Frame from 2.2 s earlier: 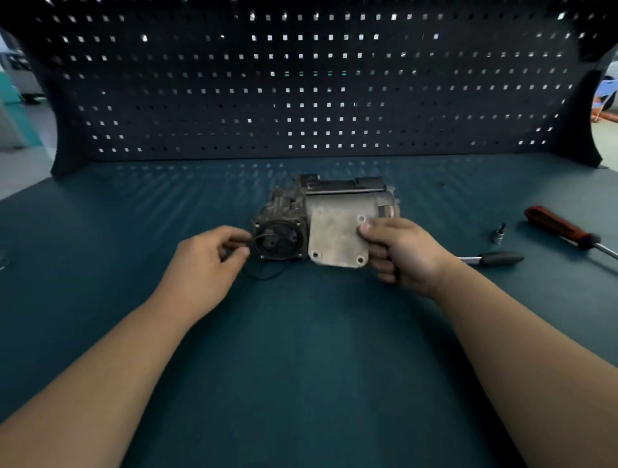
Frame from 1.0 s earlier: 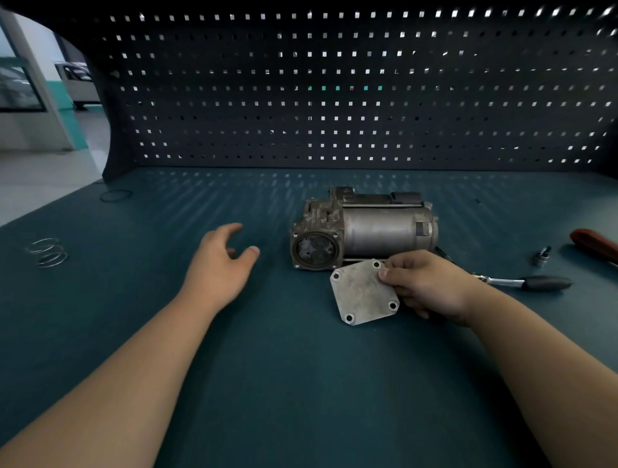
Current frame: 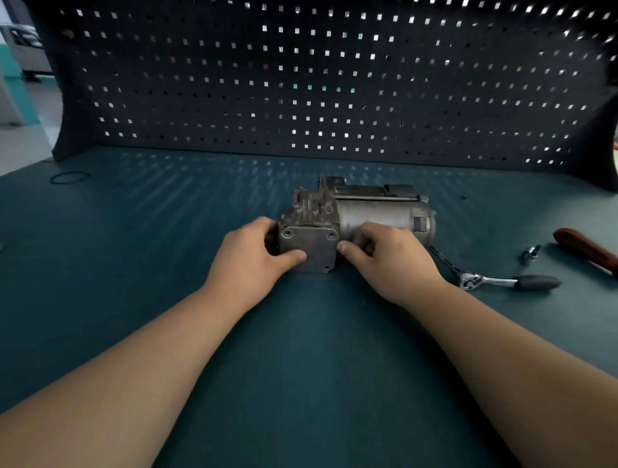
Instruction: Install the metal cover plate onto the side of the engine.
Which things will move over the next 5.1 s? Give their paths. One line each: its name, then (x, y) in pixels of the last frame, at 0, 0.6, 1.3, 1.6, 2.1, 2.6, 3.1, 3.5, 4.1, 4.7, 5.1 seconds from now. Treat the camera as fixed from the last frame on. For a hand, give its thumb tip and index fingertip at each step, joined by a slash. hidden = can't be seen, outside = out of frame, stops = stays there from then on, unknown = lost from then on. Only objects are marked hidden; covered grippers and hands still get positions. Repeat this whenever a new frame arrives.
square metal cover plate: (310, 248) (347, 239) (354, 234) (354, 235) (352, 233) (352, 234) (370, 243) (371, 243) (373, 245) (365, 243) (364, 245)
gray metal motor assembly: (355, 218) (391, 208) (391, 208) (390, 208) (390, 206) (391, 206) (401, 207) stops
small metal bolt: hidden hidden hidden hidden (374, 225) (373, 225) (393, 227) (390, 231) stops
left hand: (303, 254)/(286, 232) (340, 240)/(323, 223) (354, 240)/(345, 202) (357, 234)/(347, 202) (357, 235)/(347, 202) (358, 234)/(347, 202) (371, 245)/(361, 218) (368, 246)/(366, 226) (363, 244)/(368, 218) (372, 246)/(360, 207) (371, 247)/(360, 204)
right hand: (338, 242)/(360, 254) (369, 224)/(379, 237) (371, 234)/(380, 256) (389, 215)/(385, 255) (367, 230)/(379, 231) (365, 223)/(377, 229) (385, 230)/(395, 237) (379, 237)/(398, 241) (385, 234)/(398, 236) (382, 237)/(398, 239) (382, 232)/(395, 237)

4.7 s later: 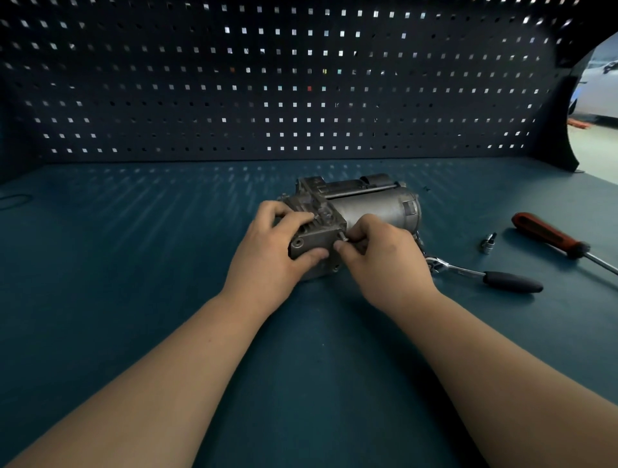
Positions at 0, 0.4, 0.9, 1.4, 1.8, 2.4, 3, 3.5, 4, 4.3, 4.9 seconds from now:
gray metal motor assembly: (352, 208) (351, 210) (349, 212) (349, 213) (348, 214) (350, 217) (349, 219) (350, 224) (352, 222) (351, 216) (351, 216)
small metal bolt: (343, 236) (341, 235) hidden hidden hidden (341, 232) (334, 274) (340, 266) (345, 259) (349, 254) (343, 235)
left hand: (325, 250)/(311, 210) (323, 252)/(309, 208) (321, 250)/(309, 217) (321, 249)/(310, 216) (320, 248)/(309, 217) (315, 250)/(311, 227) (316, 249)/(314, 224) (316, 249)/(316, 224) (312, 260)/(315, 235) (326, 253)/(320, 242) (327, 239)/(322, 235)
right hand: (335, 240)/(350, 241) (333, 235)/(348, 239) (333, 229)/(353, 233) (332, 229)/(352, 235) (331, 228)/(351, 236) (331, 230)/(350, 238) (336, 246)/(355, 265) (313, 270)/(338, 271) (340, 254)/(364, 270) (350, 257)/(359, 267) (339, 246)/(344, 234)

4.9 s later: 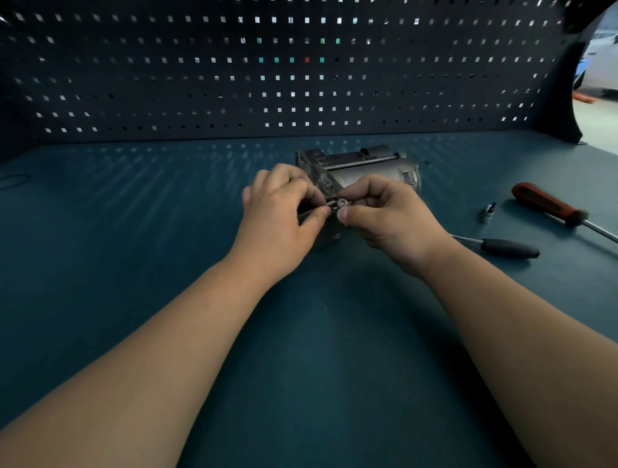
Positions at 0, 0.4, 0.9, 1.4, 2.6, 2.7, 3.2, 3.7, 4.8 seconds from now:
left hand: (327, 208)/(322, 204) (323, 202)/(322, 203) (327, 199)/(322, 202) (329, 203)/(324, 206) (316, 221)/(309, 205) (315, 221)/(309, 206) (315, 207)/(309, 176) (313, 200)/(312, 186) (314, 205)/(311, 185)
right hand: (339, 215)/(344, 202) (336, 220)/(333, 208) (335, 216)/(330, 202) (334, 215)/(342, 202) (332, 209)/(343, 205) (333, 209)/(344, 204) (333, 203)/(342, 204) (333, 196)/(342, 205) (334, 191)/(354, 219)

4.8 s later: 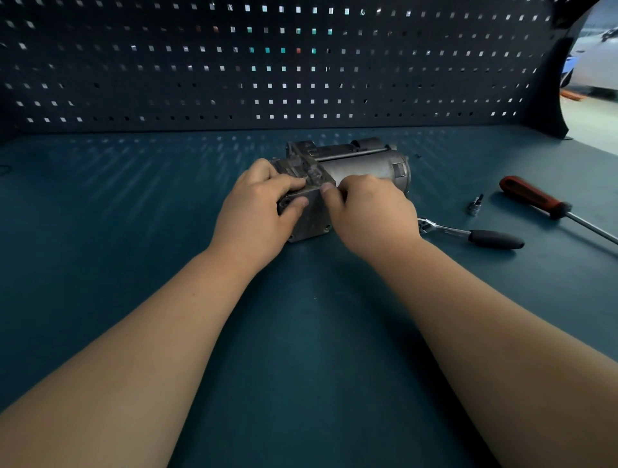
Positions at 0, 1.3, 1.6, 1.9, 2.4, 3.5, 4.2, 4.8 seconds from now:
square metal cover plate: (308, 214) (309, 214) (310, 213) (308, 214) (320, 203) (309, 205) stops
small metal bolt: hidden hidden (362, 232) hidden hidden (290, 237) hidden hidden
left hand: (304, 196)/(302, 175) (303, 195)/(302, 177) (304, 194)/(301, 175) (288, 167)/(283, 172) (322, 184)/(336, 202) (292, 213)/(277, 180) (284, 202)/(274, 197) (286, 202)/(274, 205)
right hand: (324, 181)/(344, 210) (335, 182)/(324, 211) (358, 222)/(352, 227) (338, 200)/(338, 213) (351, 141)/(336, 173) (293, 234)/(294, 236) (282, 233)/(290, 230) (278, 231)/(298, 236)

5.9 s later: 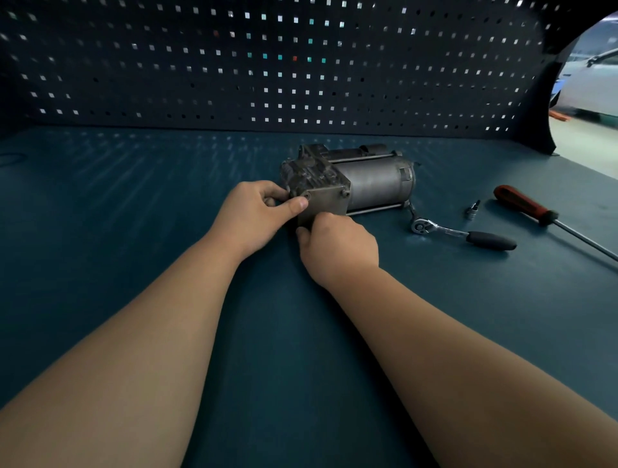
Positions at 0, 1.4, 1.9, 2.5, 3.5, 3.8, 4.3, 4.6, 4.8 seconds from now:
square metal cover plate: (323, 206) (328, 203) (327, 206) (326, 208) (324, 208) (324, 209) (326, 209) (304, 215) (304, 215)
small metal bolt: hidden hidden hidden hidden hidden hidden hidden (251, 209) (268, 247)
left hand: (305, 198)/(294, 200) (304, 195)/(292, 197) (304, 197)/(292, 198) (305, 198)/(294, 199) (304, 198)/(291, 197) (303, 198)/(292, 198) (303, 194)/(294, 202) (252, 171)/(278, 199) (277, 191)/(304, 245)
right hand: (302, 222)/(315, 236) (302, 230)/(313, 221) (302, 230)/(313, 232) (300, 225)/(316, 237) (294, 229)/(313, 231) (301, 222)/(313, 231) (301, 221)/(312, 234) (318, 216)/(330, 240) (294, 223)/(298, 225)

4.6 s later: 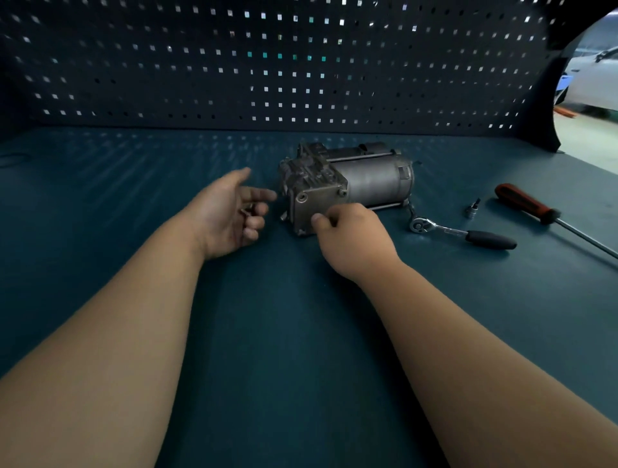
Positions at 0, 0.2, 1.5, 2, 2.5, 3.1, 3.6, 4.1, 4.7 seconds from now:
small metal bolt: (248, 208) (265, 245) hidden (304, 198) (303, 196) (302, 195) (301, 194) hidden hidden
left hand: (250, 171)/(275, 198) (274, 190)/(300, 244) (310, 222)/(294, 233) (301, 187)/(286, 204) (291, 189)/(295, 196) (284, 179)/(295, 179) (278, 176)/(296, 182) stops
right hand: (314, 215)/(326, 239) (289, 222)/(294, 224) (288, 233)/(307, 219) (301, 205)/(305, 205) (300, 196)/(308, 195) (300, 183)/(315, 209) (293, 193)/(314, 198) (303, 181)/(304, 212) (296, 183)/(304, 213)

